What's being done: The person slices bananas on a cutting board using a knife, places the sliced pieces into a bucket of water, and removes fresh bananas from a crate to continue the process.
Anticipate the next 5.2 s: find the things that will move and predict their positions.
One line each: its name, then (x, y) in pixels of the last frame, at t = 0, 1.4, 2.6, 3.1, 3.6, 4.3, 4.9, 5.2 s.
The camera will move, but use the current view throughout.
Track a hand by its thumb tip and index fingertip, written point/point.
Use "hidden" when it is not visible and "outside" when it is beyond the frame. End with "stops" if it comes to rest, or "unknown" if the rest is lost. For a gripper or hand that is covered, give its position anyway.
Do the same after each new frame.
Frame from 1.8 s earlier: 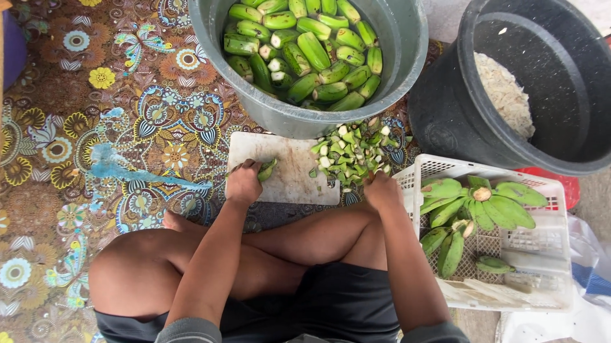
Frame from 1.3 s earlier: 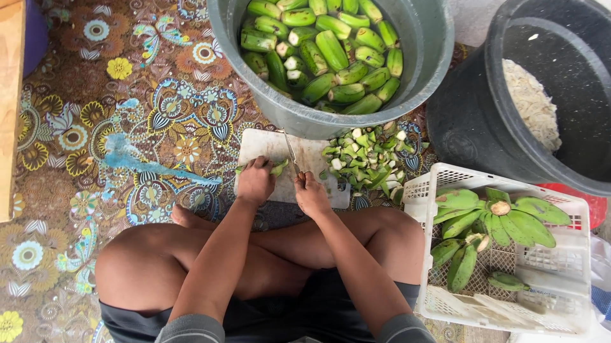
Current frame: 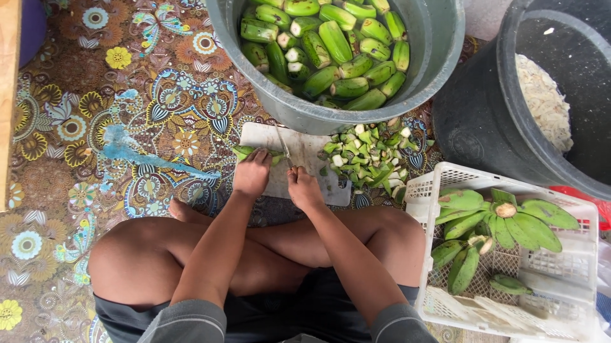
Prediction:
kitchen knife with wooden handle: (286, 152) (280, 159) (281, 161) (285, 173) (285, 165) (339, 164) (297, 161) (286, 162)
green banana: (257, 154) (255, 154) (256, 156) (256, 156) (258, 153) (260, 153) (268, 158) (270, 157)
left hand: (266, 163)/(270, 157) (267, 160)/(270, 154) (268, 161)/(270, 155) (267, 161)/(271, 154) (267, 161)/(271, 153) (268, 163)/(248, 137) (269, 169)/(262, 150) (270, 163)/(273, 154)
right hand: (291, 171)/(296, 179) (281, 182)/(287, 188) (284, 178)/(287, 185) (285, 186)/(289, 189) (288, 181)/(291, 184) (348, 182)/(355, 181) (299, 183)/(302, 185) (287, 183)/(292, 191)

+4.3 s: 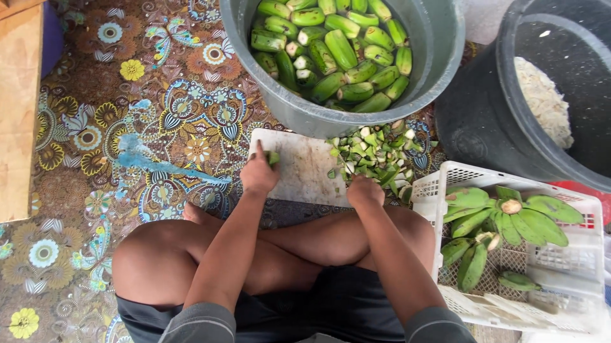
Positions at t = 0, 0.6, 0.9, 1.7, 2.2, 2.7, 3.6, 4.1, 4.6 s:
kitchen knife with wooden handle: (346, 167) (306, 165) (295, 166) stops
green banana: (269, 158) (278, 163) stops
left hand: (277, 167)/(258, 143) (278, 174)/(271, 155) (279, 167)/(282, 158) stops
right hand: (355, 185)/(362, 183) (308, 186)/(312, 188) (297, 187)/(301, 194) (296, 188)/(299, 194) (297, 187)/(300, 193) (295, 187)/(298, 193) (297, 182)/(300, 189) stops

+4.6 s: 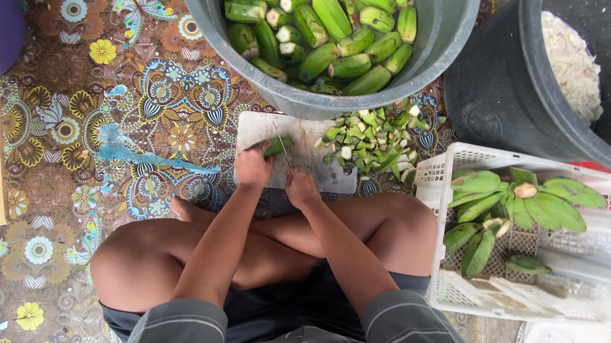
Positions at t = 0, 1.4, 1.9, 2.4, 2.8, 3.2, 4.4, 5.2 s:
kitchen knife with wooden handle: (284, 150) (351, 163) (586, 86) outside outside outside outside (522, 233)
green banana: (271, 148) (267, 146) (282, 135) (312, 20) (308, 35) hidden hidden hidden
left hand: (270, 160)/(269, 147) (269, 159)/(261, 131) (289, 149)/(269, 128) (312, 40)/(305, 8) (300, 50)/(304, 22) (290, 85)/(285, 77) (305, 70)/(300, 51) (488, 238)/(503, 226)
right hand: (289, 170)/(293, 177) (356, 176)/(367, 176) (511, 139)/(519, 174) (373, 16)/(384, 31) (374, 16)/(382, 34) (374, 19)/(382, 37) (391, 23)/(399, 30) (518, 229)/(521, 243)

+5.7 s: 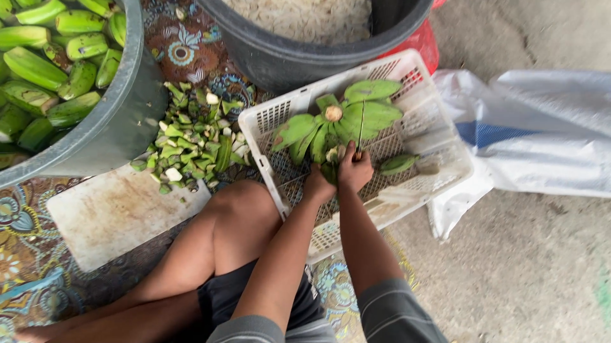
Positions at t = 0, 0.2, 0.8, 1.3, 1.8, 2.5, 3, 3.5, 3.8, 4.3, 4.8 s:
kitchen knife with wooden handle: (361, 131) (352, 134) (345, 132) (348, 137) (336, 130) (305, 133) (338, 114) (84, 234) (98, 216) (113, 206) (114, 214)
green banana: (328, 172) (325, 174) (326, 174) (321, 197) (323, 208) (324, 213) (146, 184) (104, 215) (120, 224) (104, 220) (105, 219)
small bunch of green bananas: (336, 164) (331, 166) (331, 166) (333, 177) (351, 180) (340, 187) stops
left hand: (331, 184)/(318, 163) (334, 184)/(320, 170) (334, 180)/(323, 164) (334, 173)/(323, 175) (331, 180)/(328, 188) (344, 173)/(350, 156) (155, 180)/(154, 182) (120, 216)/(85, 201) (128, 234)/(110, 222) (112, 230)/(96, 217) (110, 227)/(99, 217)
right hand: (353, 141)/(354, 163) (349, 140)/(350, 161) (345, 142)/(347, 161) (342, 144)/(345, 161) (342, 145)/(349, 155) (326, 149)/(334, 151) (325, 135)/(340, 134) (119, 256)/(117, 238) (108, 231)/(111, 219) (138, 226)/(148, 224) (129, 236)/(143, 235)

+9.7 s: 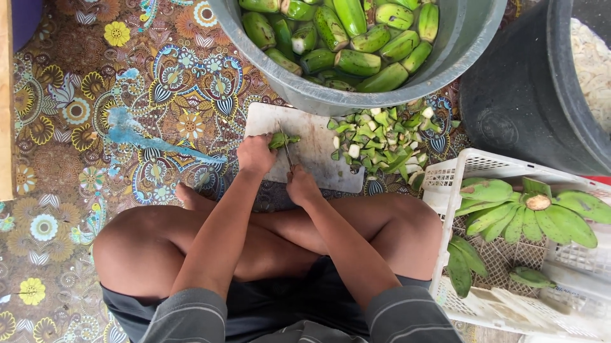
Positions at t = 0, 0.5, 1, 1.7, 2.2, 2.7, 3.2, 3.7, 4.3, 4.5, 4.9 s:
kitchen knife with wooden handle: (286, 148) (286, 145) (303, 142) (293, 145) (293, 147) (292, 156) (292, 155) (292, 154) (291, 151) (292, 153) (289, 148)
green banana: (275, 141) (276, 139) (266, 137) (276, 162) (279, 153) stops
banana stem end piece: hidden (294, 137) (312, 126) stops
left hand: (273, 153)/(270, 140) (272, 151)/(270, 139) (274, 147)/(260, 132) (275, 176)/(273, 149) (280, 163)/(280, 148) stops
right hand: (290, 171)/(293, 176) (290, 171)/(294, 174) (305, 169)/(312, 171) (297, 173)/(302, 163) (297, 173)/(303, 178) (295, 181)/(300, 186) (297, 181)/(301, 185) (297, 181)/(300, 185) (295, 174)/(300, 179) stops

